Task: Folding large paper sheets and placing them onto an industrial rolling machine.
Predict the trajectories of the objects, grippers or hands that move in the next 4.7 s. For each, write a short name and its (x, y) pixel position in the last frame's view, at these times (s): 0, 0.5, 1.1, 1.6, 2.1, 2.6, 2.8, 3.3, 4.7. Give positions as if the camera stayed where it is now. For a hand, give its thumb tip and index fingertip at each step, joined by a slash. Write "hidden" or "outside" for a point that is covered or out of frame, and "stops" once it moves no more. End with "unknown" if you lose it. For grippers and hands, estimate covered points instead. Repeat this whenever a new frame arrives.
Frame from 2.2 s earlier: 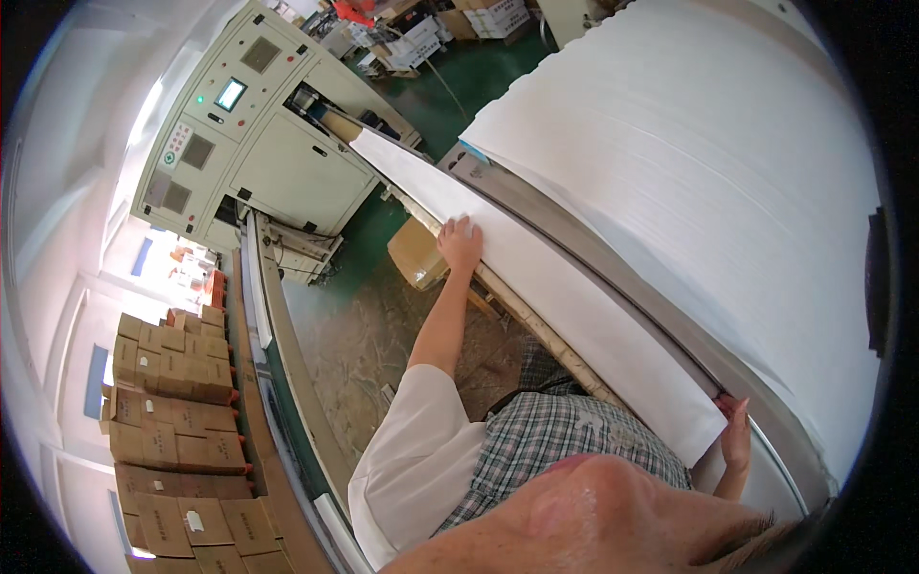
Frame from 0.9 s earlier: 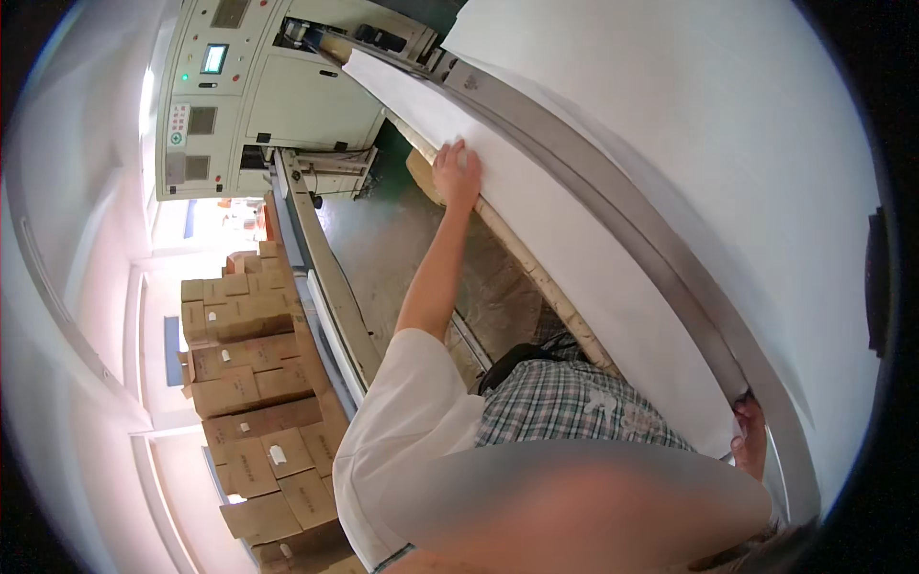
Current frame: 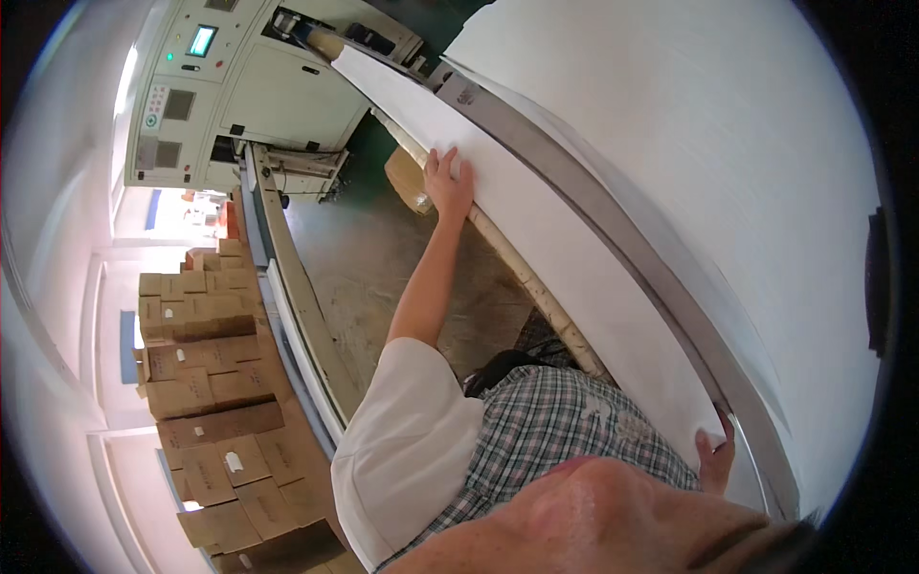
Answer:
long folded white paper bundle: (536, 221) (471, 194) (414, 115) (404, 104) (325, 59) (327, 28) (327, 28) (327, 28) hidden
long folded white paper bundle: hidden hidden hidden hidden hidden hidden hidden (587, 124) (725, 297)
left hand: (466, 164)/(455, 150) (471, 163)/(460, 150) (453, 176)/(456, 158) (432, 143)/(430, 129) (431, 134)/(430, 120) (467, 31)/(479, 35) (470, 25)/(480, 29) (484, 45)/(485, 43) (493, 92)/(509, 57)
right hand: (700, 435)/(719, 411) (662, 361)/(681, 346) (595, 264)/(618, 255) (566, 226)/(595, 222) (524, 183)/(536, 185) (667, 282)/(645, 285) (669, 266)/(648, 271) (647, 272)/(624, 284) (791, 503)/(817, 476)

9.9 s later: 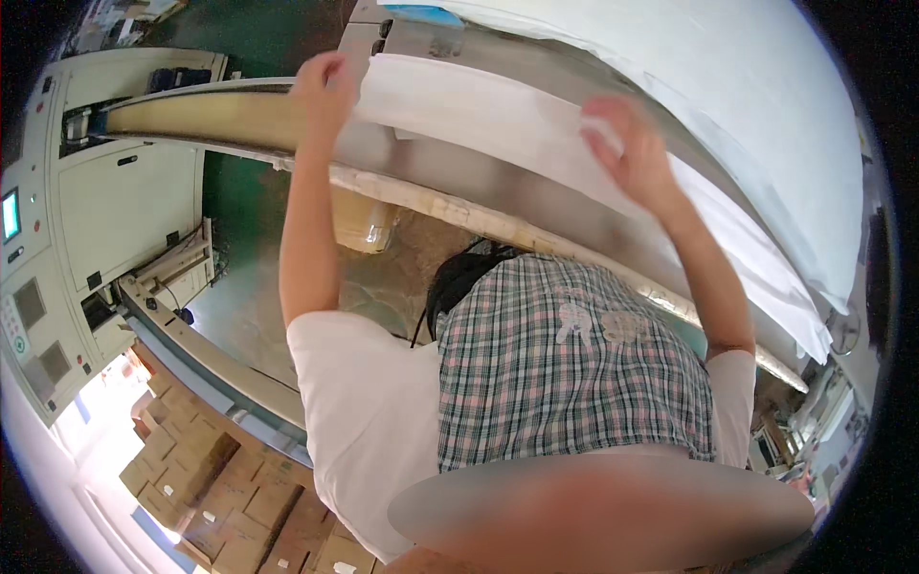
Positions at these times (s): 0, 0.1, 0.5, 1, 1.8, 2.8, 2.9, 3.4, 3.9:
long folded white paper bundle: (596, 154) (596, 152) (572, 157) (564, 155) (574, 180) (653, 216) (661, 222) (694, 240) (693, 236)
left hand: (356, 72)/(352, 62) (347, 102)/(349, 101) (400, 139)/(400, 119) (410, 113)/(413, 110) (474, 116)/(458, 96) (444, 98)/(423, 84) (460, 101)/(435, 88) (455, 96)/(427, 87) (603, 155)/(585, 133)
right hand: (586, 138)/(584, 120) (581, 115)/(585, 109) (433, 93)/(442, 72) (393, 95)/(403, 92) (500, 106)/(488, 80) (742, 287)/(752, 266) (747, 296)/(757, 277) (790, 330)/(801, 321) (789, 301)/(799, 294)

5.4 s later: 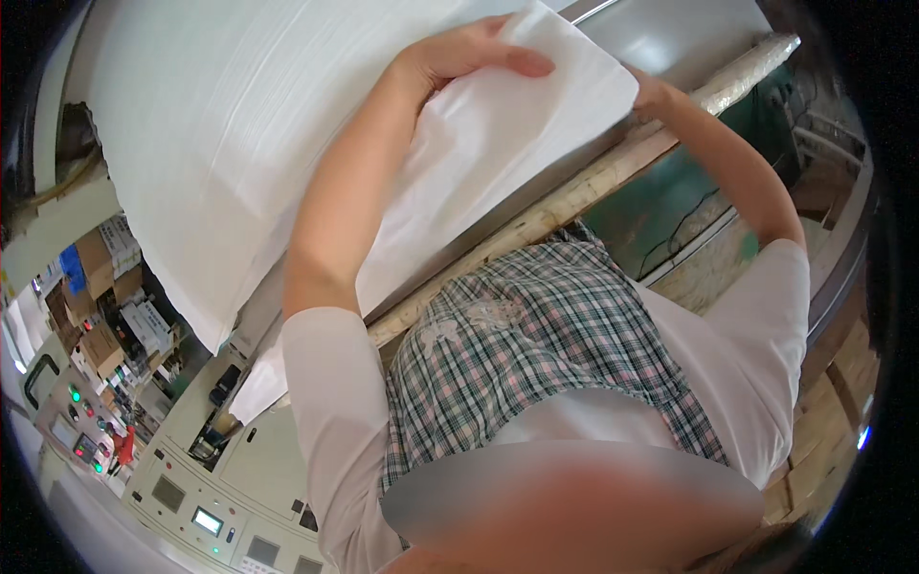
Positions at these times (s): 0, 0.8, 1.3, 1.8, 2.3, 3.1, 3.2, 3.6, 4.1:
long folded white paper bundle: (409, 230) (347, 306) (317, 324) (286, 368) (190, 459) stops
long folded white paper bundle: hidden hidden hidden hidden hidden hidden hidden (268, 219) (261, 239)
left hand: (560, 70)/(563, 43) (553, 156)/(522, 123) (429, 224)/(425, 185) (327, 323)/(322, 291) (259, 513)/(256, 517) (197, 327)/(198, 317) (197, 324)/(200, 315) (205, 327)/(210, 323) (251, 299)/(219, 283)
right hand: (581, 93)/(564, 87) (556, 109)/(548, 88) (447, 122)/(464, 143) (412, 131)/(425, 154) (432, 115)/(443, 136) (439, 117)/(452, 138) (438, 117)/(452, 138) (445, 118)/(458, 140) (317, 231)/(336, 227)

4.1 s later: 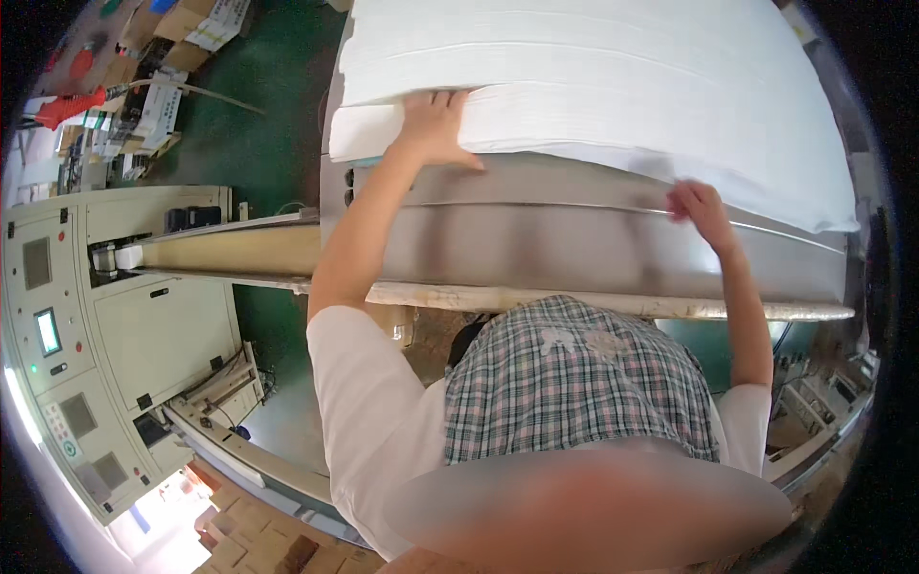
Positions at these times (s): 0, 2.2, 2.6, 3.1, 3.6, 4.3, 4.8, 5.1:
long folded white paper bundle: (603, 126) (713, 227) (679, 271) (666, 253) (667, 259) (566, 254) (525, 229) (540, 228)
left hand: (479, 146)/(462, 95) (394, 165)/(365, 125) (396, 272)/(392, 240) (384, 213)/(389, 186) (433, 249)/(438, 223) (447, 257)/(459, 220) (443, 222)/(455, 206) (429, 209)/(436, 199)
right hand: (675, 185)/(668, 196) (843, 293)/(851, 283) (829, 291)/(831, 273) (831, 288)/(826, 278) (810, 235)/(804, 234) (429, 190)/(443, 197) (337, 174)/(348, 166) (588, 208)/(584, 198)

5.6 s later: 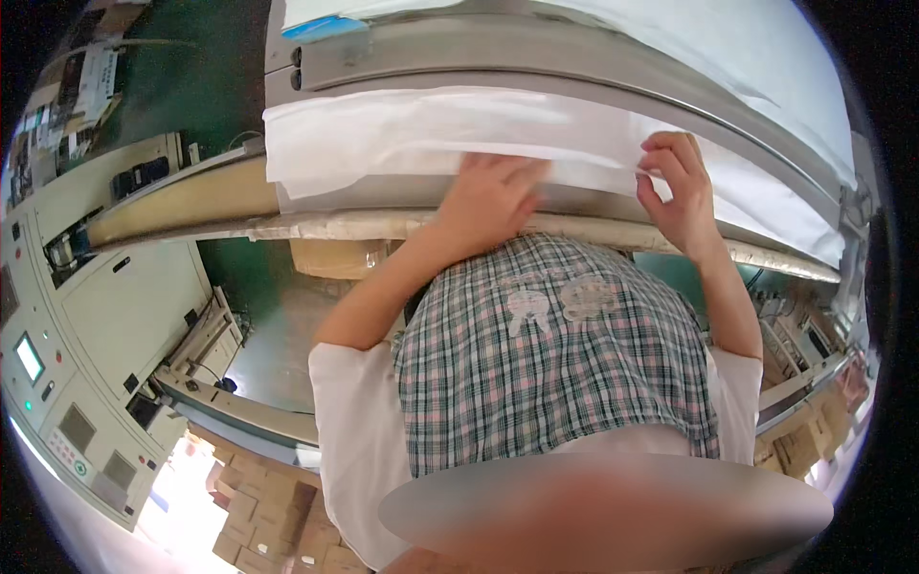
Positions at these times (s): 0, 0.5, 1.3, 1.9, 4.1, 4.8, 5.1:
long folded white paper bundle: (560, 136) (557, 136) (553, 139) (579, 149) (575, 164) (572, 179) (503, 188)
left hand: (527, 198)/(531, 174) (261, 150)/(248, 136) (277, 130)/(269, 113) (308, 93)/(300, 87) (477, 131)/(447, 108) (542, 178)/(523, 149) (541, 184)/(529, 158)
right hand: (648, 174)/(649, 165) (589, 178)/(579, 165) (579, 176)/(572, 161) (580, 179)/(575, 165) (798, 190)/(792, 180) (732, 200)/(723, 173) (675, 185)/(666, 157)

